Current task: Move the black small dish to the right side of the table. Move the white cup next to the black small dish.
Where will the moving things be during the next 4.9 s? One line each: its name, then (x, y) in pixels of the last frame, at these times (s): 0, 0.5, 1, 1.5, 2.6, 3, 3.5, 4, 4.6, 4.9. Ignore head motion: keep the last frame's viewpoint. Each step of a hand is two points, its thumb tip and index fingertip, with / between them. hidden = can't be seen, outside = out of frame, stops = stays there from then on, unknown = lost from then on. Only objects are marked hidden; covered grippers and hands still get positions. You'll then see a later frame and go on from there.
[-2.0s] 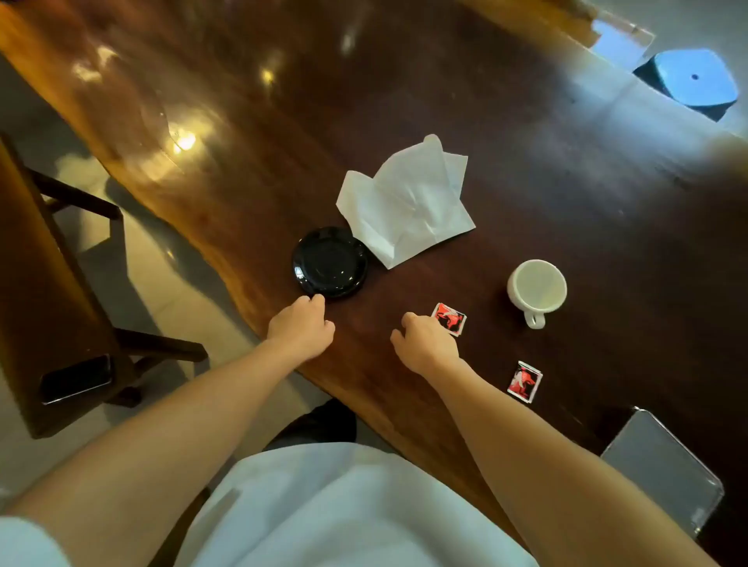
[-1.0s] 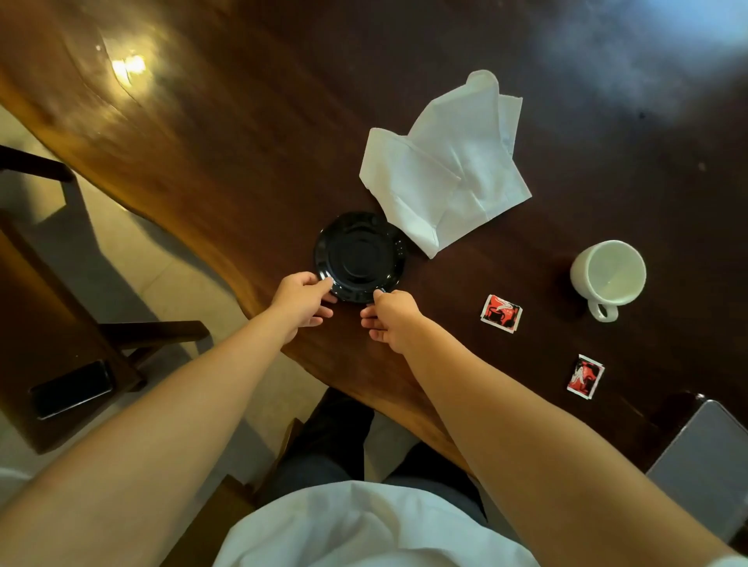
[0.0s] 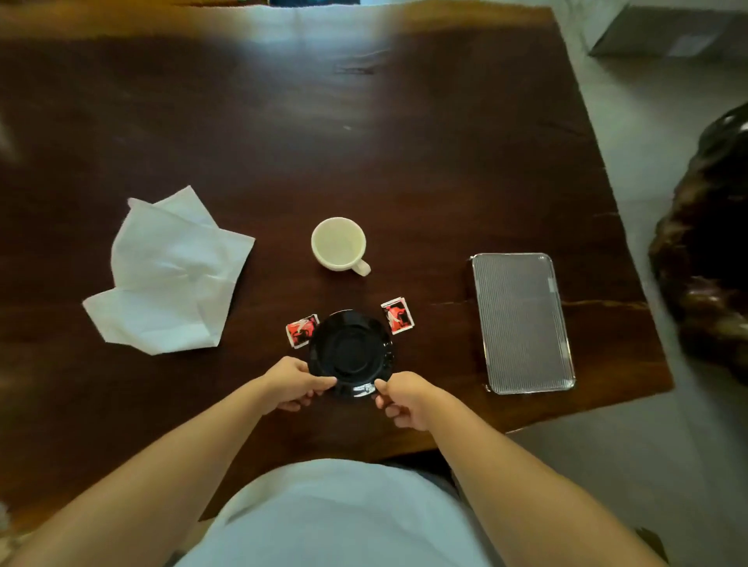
small black dish: (351, 353) (418, 352) (443, 347) (442, 331) stops
white cup: (339, 243) (339, 243) (339, 243) (339, 243) (339, 243) (339, 243) (339, 243) (339, 243) (337, 244) (336, 260)
left hand: (336, 378)/(322, 389) (396, 372)/(382, 379) (424, 365)/(409, 374) (425, 354)/(413, 365) (404, 349)/(402, 360) (355, 352)/(356, 363) (308, 354)/(311, 365) (304, 318)/(308, 326) (331, 280)/(317, 241) (328, 298)/(317, 251)
right hand: (380, 383)/(379, 395) (438, 386)/(436, 400) (464, 382)/(454, 394) (460, 363)/(461, 373) (465, 360)/(458, 367) (420, 361)/(412, 368) (378, 345)/(372, 352) (380, 270)/(380, 281) (352, 274)/(353, 230) (346, 292)/(351, 253)

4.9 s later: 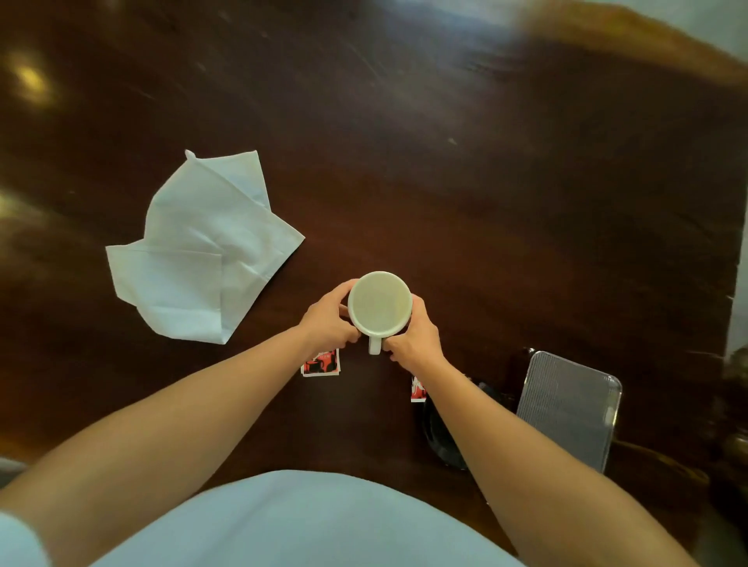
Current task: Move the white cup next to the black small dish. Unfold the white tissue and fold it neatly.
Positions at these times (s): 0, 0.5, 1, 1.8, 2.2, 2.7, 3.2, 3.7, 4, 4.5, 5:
white cup: (380, 304) (399, 371) (433, 445) (470, 488) (472, 470) (483, 429) (474, 425) stops
white tissue: (205, 249) (205, 249) (205, 249) (205, 249) (205, 249) (205, 249) (205, 249) (205, 249) (205, 249) (213, 242) (218, 277)
left hand: (355, 340)/(362, 280) (366, 400)/(384, 338) (399, 464)/(421, 400) (431, 500)/(456, 440) (435, 484)/(456, 427) (442, 443)/(464, 394) (429, 439)/(444, 410) (344, 383)/(354, 376) (206, 336)/(217, 326) (190, 335)/(181, 324) (201, 336)/(186, 330)
right hand: (377, 339)/(399, 294) (380, 396)/(418, 358) (410, 464)/(450, 434) (448, 506)/(484, 478) (456, 490)/(485, 463) (472, 456)/(496, 426) (479, 465)/(490, 425) (446, 381)/(451, 356) (279, 349)/(282, 325) (195, 334)/(203, 327) (218, 344)/(225, 350)

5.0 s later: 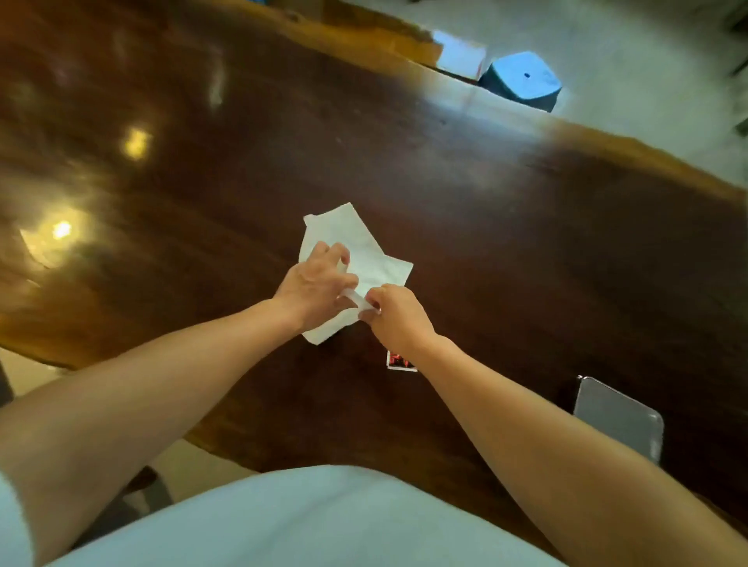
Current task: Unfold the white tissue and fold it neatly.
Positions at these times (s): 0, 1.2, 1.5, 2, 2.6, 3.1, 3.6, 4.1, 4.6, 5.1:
white tissue: (353, 269) (406, 273) (432, 257) (418, 181) (417, 265) (411, 308) (411, 290) (409, 292) (407, 302) (411, 304)
left hand: (355, 298)/(344, 293) (446, 148)/(384, 159) (375, 109)/(342, 121) outside/(285, 8) (286, 283)/(300, 288) (302, 296)/(298, 300) (335, 228)/(331, 230) (336, 235)/(330, 239) (323, 302)/(313, 306) (319, 336)/(313, 332)
right hand: (364, 307)/(367, 313) (531, 250)/(530, 266) (510, 228)/(544, 254) (604, 134)/(611, 150) (524, 341)/(532, 361) (510, 332)/(517, 349) (509, 279)/(502, 287) (499, 275)/(497, 292) (490, 332)/(497, 337) (500, 357)/(504, 353)

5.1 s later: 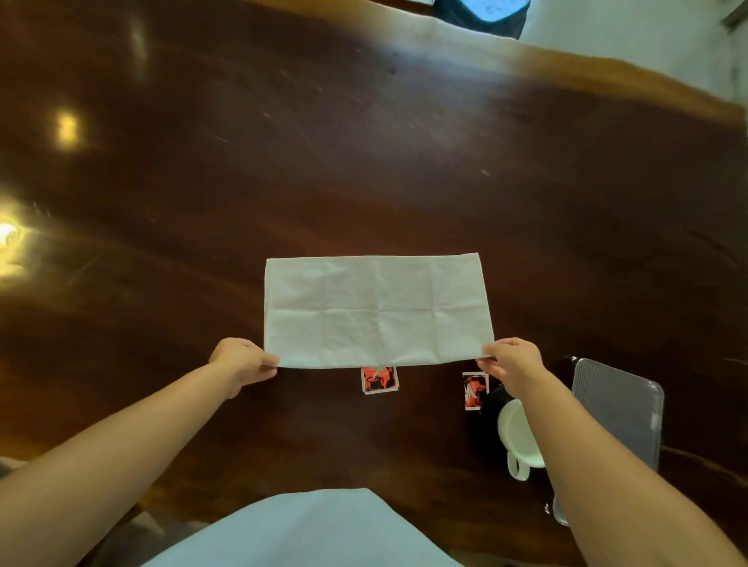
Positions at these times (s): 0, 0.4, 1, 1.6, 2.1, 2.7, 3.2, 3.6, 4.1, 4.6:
white tissue: (378, 311) (376, 320) (379, 324) (381, 323) (383, 326) (379, 311) (389, 258) (393, 268) (400, 209) (374, 300)
left hand: (278, 365)/(271, 362) (275, 375)/(264, 368) (334, 314)/(338, 307) (365, 286)/(387, 269) (368, 286)/(405, 272) (372, 263)/(378, 251) (323, 223)/(324, 202) (331, 225)/(326, 212) (337, 172)/(337, 171) (313, 341)/(318, 341)
right hand: (483, 354)/(488, 348) (490, 351)/(498, 343) (405, 360)/(418, 361) (383, 376)/(396, 372) (384, 372)/(406, 362) (418, 353)/(428, 337) (468, 268)/(469, 261) (474, 251)/(482, 255) (475, 203)/(478, 210) (423, 348)/(425, 353)

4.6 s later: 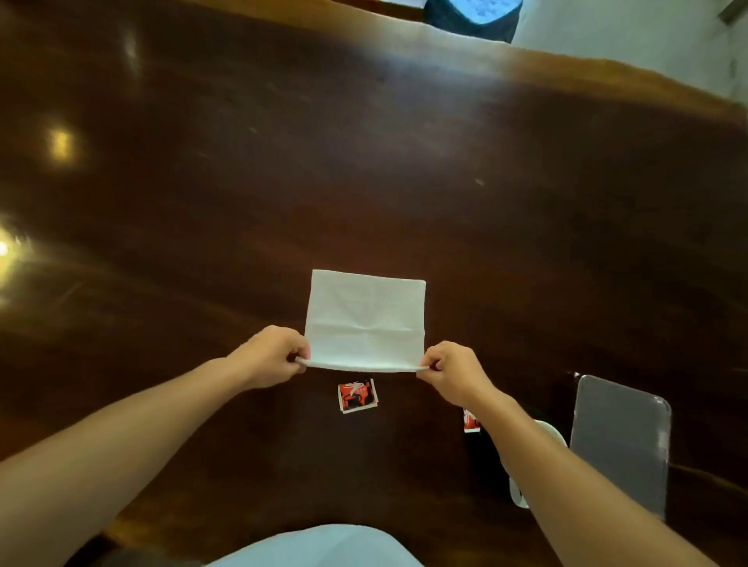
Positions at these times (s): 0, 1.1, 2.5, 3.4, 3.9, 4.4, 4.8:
left hand: (304, 366)/(309, 366) (311, 321)/(310, 300) (311, 335)/(307, 319) (321, 323)/(318, 305) (330, 322)/(324, 305) (319, 305)/(321, 297) (331, 300)/(321, 317)
right hand: (419, 370)/(420, 375) (415, 312)/(414, 301) (420, 329)/(424, 299) (401, 309)/(400, 300) (398, 312)/(388, 310) (402, 283)/(405, 279) (394, 282)/(395, 283)

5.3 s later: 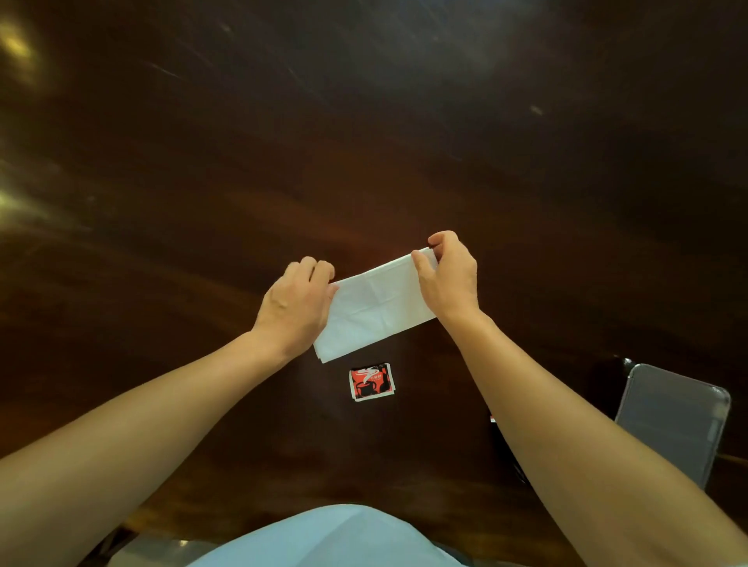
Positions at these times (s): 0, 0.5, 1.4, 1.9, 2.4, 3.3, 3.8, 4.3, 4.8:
white tissue: (374, 304) (378, 298) (367, 299) (370, 338) (406, 400) outside outside outside outside
left hand: (334, 284)/(327, 280) (356, 328)/(348, 276) (336, 310)/(307, 290) (304, 298)/(317, 304) (327, 347)/(334, 353) outside outside outside outside
right hand: (417, 251)/(427, 239) (365, 320)/(371, 277) (421, 296)/(439, 268) (433, 358)/(425, 314) (489, 412)/(478, 381) outside outside outside outside

